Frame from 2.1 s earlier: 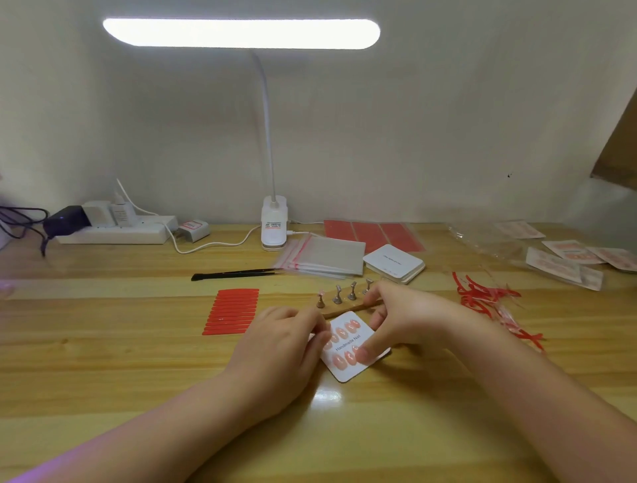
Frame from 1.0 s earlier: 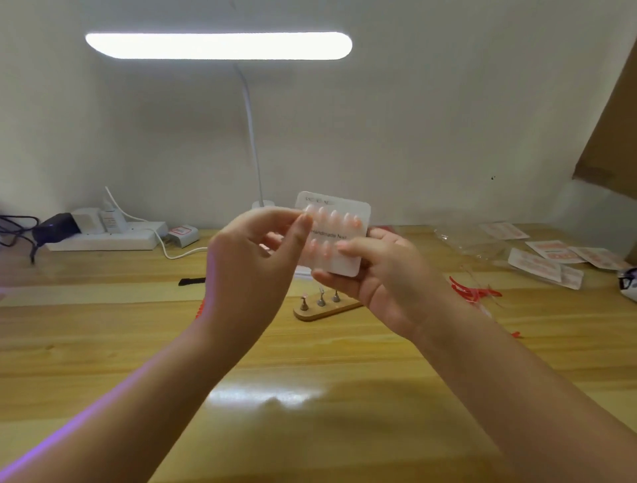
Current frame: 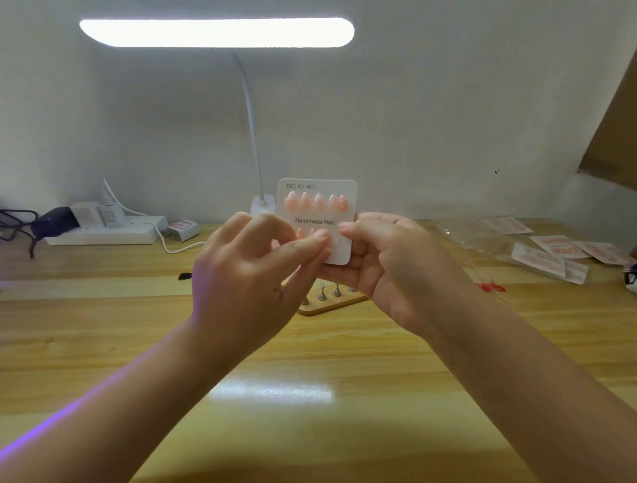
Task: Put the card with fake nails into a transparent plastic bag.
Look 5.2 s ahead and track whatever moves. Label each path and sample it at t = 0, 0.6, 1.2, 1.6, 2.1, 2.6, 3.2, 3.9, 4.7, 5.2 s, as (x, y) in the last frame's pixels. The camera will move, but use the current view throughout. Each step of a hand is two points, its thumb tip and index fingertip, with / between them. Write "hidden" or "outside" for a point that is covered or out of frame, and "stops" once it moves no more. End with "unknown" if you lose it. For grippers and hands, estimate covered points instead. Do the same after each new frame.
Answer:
white card with fake nails: (316, 221) (321, 229) (328, 263) (328, 330) (321, 343) stops
metal nail holder peg: (306, 300) (306, 300) (306, 300) (307, 301) (310, 302) (312, 303) (323, 295) (317, 292) (311, 294) (308, 289)
pink fake nail: (325, 240) (334, 247) (346, 275) (340, 341) (341, 348) stops
small pink fake nail: (303, 291) (303, 291) hidden hidden hidden (313, 297) (323, 290) (315, 288) (308, 291) (301, 282)
left hand: (320, 238)/(315, 234) (297, 231)/(303, 230) (317, 266)/(298, 240) (317, 331)/(318, 304) (307, 287)/(296, 277) (321, 312)/(314, 300) (318, 307)/(309, 292) (319, 295)/(315, 284) (299, 278)/(306, 289) (298, 269)/(308, 282)
right hand: (335, 228)/(310, 230) (333, 242)/(317, 238) (342, 258)/(331, 266) (349, 312)/(347, 316) (330, 287)/(339, 305) (313, 300)/(308, 301) (323, 294)/(322, 298) (321, 297)/(317, 292) (316, 296)/(314, 295) (316, 294)/(311, 294)

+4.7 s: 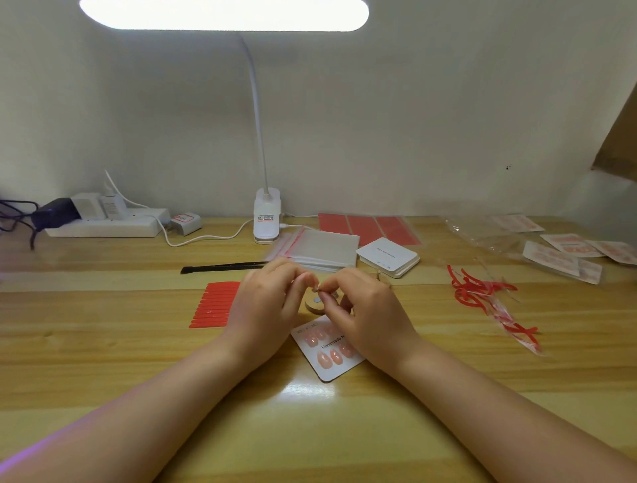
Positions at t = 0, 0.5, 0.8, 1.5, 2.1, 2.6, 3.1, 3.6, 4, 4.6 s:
metal nail holder peg: (317, 291) (315, 285) (313, 282) (330, 291) (336, 267) (324, 286) (319, 293) stops
small pink fake nail: (315, 287) (308, 278) (306, 272) (317, 276) (291, 259) (303, 275) (306, 274) (308, 259) (328, 254) (336, 233)
left hand: (306, 274)/(312, 285) (305, 265)/(315, 278) (302, 260)/(302, 274) (318, 264)/(327, 288) (283, 250)/(299, 264) (305, 271)/(305, 279) (306, 269)/(307, 278) (305, 259)/(310, 255) (328, 270)/(331, 243) (334, 242)/(333, 223)
right hand: (323, 293)/(320, 292) (322, 290)/(318, 291) (318, 287)/(315, 289) (332, 296)/(331, 297) (339, 272)/(337, 275) (323, 287)/(321, 286) (317, 289)/(313, 292) (324, 273)/(324, 293) (325, 251)/(324, 264) (335, 237)/(333, 245)

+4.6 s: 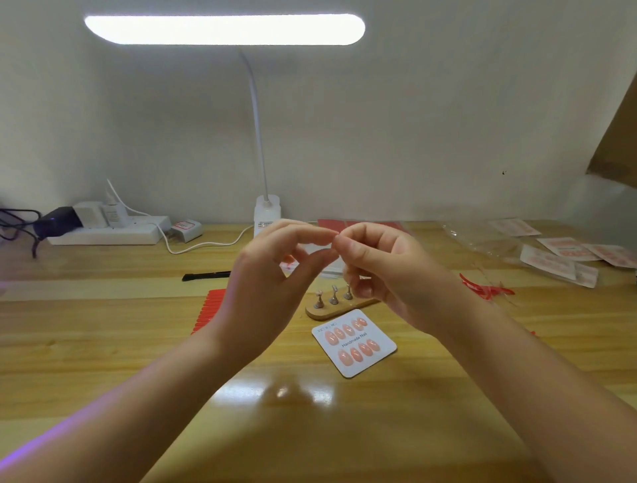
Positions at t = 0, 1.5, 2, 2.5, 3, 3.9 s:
left hand: (333, 250)/(333, 231) (319, 226)/(330, 232) (327, 237)/(337, 230) (330, 245)/(334, 240) (337, 251)/(340, 234) (328, 295)/(328, 290)
right hand: (335, 245)/(333, 253) (337, 241)/(337, 250) (332, 241)/(330, 249) (336, 251)/(332, 256) (336, 253)/(331, 258) (338, 365)/(376, 345)

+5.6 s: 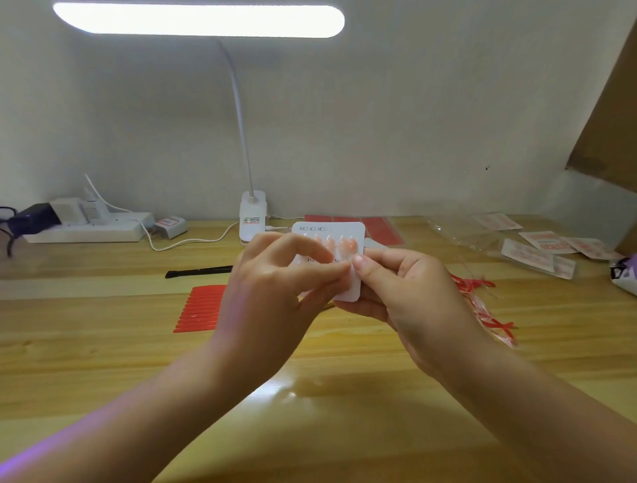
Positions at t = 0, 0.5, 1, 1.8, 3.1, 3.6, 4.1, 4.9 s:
white card with fake nails: (327, 261) (335, 256) (339, 241) (326, 256) (329, 255) (331, 266) (318, 274) (338, 282)
pink fake nail: hidden hidden (347, 264) hidden (341, 272) (339, 285) (342, 291) (346, 299)
left hand: (346, 276)/(347, 265) (351, 279)/(353, 266) (336, 266)/(339, 249) (341, 265)/(331, 275) (308, 251)/(332, 253) (329, 267)/(312, 242) (339, 291)/(333, 282) (318, 291)/(316, 283)
right hand: (354, 258)/(335, 257) (362, 252)/(341, 256) (365, 252)/(348, 242) (351, 263)/(334, 251) (354, 269)/(337, 255) (348, 276)/(335, 268) (340, 282)/(321, 282) (347, 299)/(346, 284)

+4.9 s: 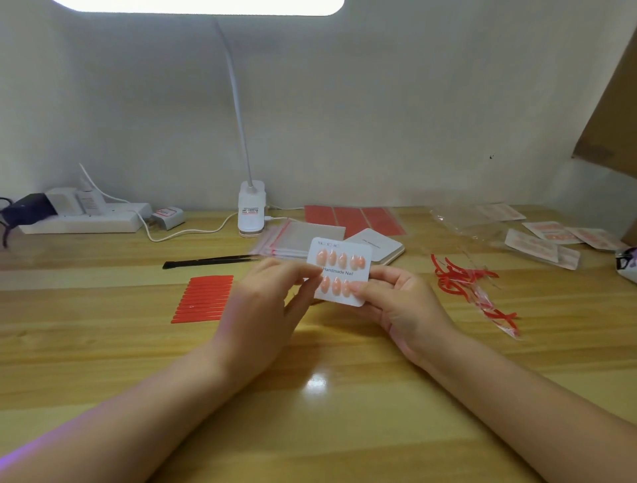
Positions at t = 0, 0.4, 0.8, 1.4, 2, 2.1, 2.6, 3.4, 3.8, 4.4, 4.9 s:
white card with fake nails: (337, 272) (332, 276) (334, 275) (328, 276) (321, 276) (319, 278) (320, 279) (328, 267) (329, 270) (321, 278) (330, 268)
pink fake nail: (346, 289) (337, 293) (339, 292) (333, 293) hidden hidden hidden (338, 285) hidden hidden hidden
left hand: (318, 281)/(315, 273) (321, 276)/(320, 272) (305, 273)/(305, 268) (323, 283)/(322, 278) (335, 289)/(333, 287) (335, 289)/(333, 285) (328, 284)/(323, 285) (307, 267)/(306, 254) (326, 281)/(322, 273) (333, 290)/(329, 296) (325, 300)/(332, 285)
right hand: (347, 289)/(346, 274) (336, 297)/(340, 278) (339, 296)/(345, 277) (348, 287)/(331, 276) (341, 287)/(327, 277) (341, 287)/(326, 279) (341, 287)/(327, 278) (341, 287)/(339, 269) (342, 288)/(337, 269) (341, 286)/(325, 277) (344, 283)/(331, 267)

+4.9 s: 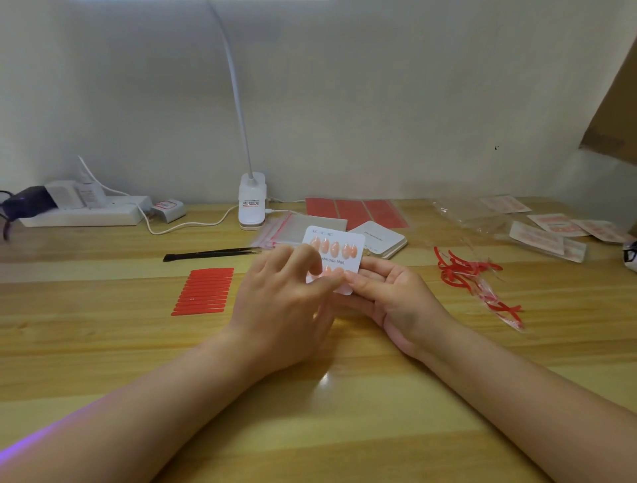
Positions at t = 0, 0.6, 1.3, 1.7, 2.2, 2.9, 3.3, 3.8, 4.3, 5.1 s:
white card with fake nails: (331, 260) (329, 264) (327, 263) (326, 264) (327, 268) (253, 225) (248, 225) (250, 225) (261, 225) (249, 225)
pink fake nail: hidden (339, 281) (338, 283) (336, 283) (338, 287) (268, 237) (262, 236) (265, 237) (275, 240) (263, 236)
small pink fake nail: hidden hidden hidden (344, 284) (312, 262) (274, 235) (268, 234) (271, 235) (282, 239) (270, 234)
transparent plastic bag: (302, 227) (302, 227) (302, 227) (302, 227) (302, 227) (302, 227) (293, 228) (298, 225) (328, 169) (290, 221)
left hand: (326, 292)/(334, 277) (312, 262)/(301, 229) (312, 268)/(307, 236) (310, 268)/(306, 239) (313, 270)/(309, 245) (234, 238)/(226, 225) (228, 236)/(220, 225) (232, 236)/(224, 223) (243, 234)/(234, 221) (233, 236)/(223, 224)
right hand: (346, 275)/(333, 260) (342, 282)/(338, 272) (342, 276)/(336, 267) (351, 263)/(333, 267) (341, 281)/(338, 272) (332, 212)/(329, 212) (289, 247)/(305, 245) (294, 240)/(308, 241) (344, 194)/(363, 185) (295, 222)/(301, 220)

